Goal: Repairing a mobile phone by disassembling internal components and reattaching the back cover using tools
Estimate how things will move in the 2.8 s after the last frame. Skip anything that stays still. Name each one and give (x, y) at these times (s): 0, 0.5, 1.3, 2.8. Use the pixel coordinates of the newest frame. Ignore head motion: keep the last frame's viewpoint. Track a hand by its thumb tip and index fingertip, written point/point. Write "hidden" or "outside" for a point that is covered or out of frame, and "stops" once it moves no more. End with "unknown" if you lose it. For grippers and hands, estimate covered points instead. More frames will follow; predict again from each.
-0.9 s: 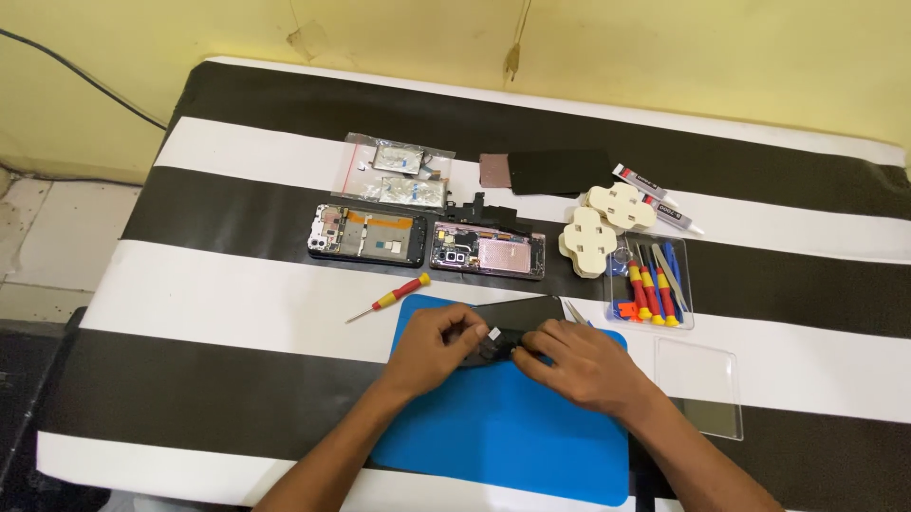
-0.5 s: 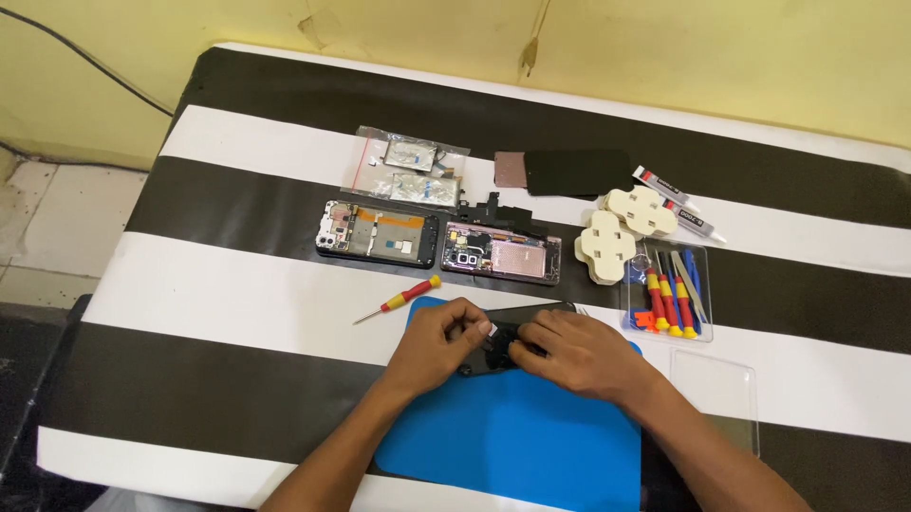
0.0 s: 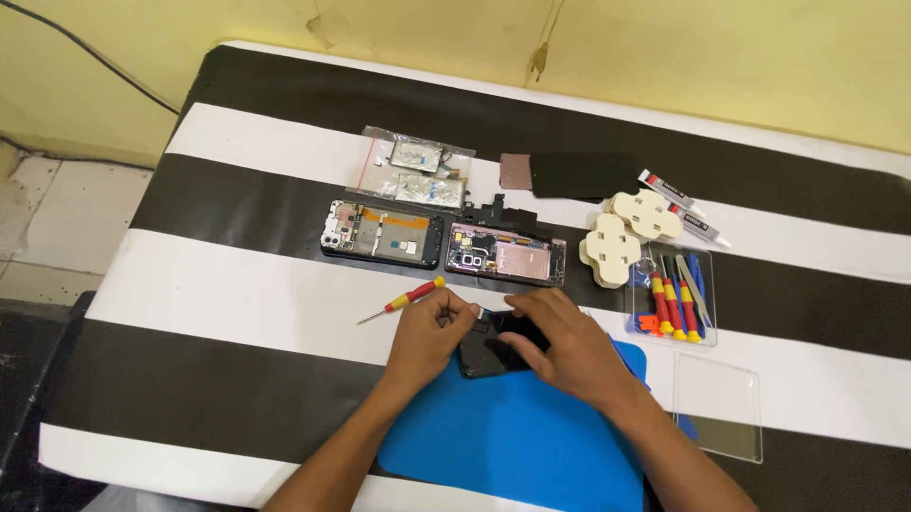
black smartphone: (503, 347) (501, 349) (495, 365) (511, 402)
small SIM card tray: (491, 317) (507, 316) (621, 302) (520, 330)
left hand: (474, 307)/(470, 321) (483, 319)/(476, 302) (462, 411)/(472, 331) (475, 437)/(491, 384)
right hand: (508, 333)/(505, 302) (523, 328)/(518, 312) (622, 323)/(627, 299) (591, 491)/(598, 425)

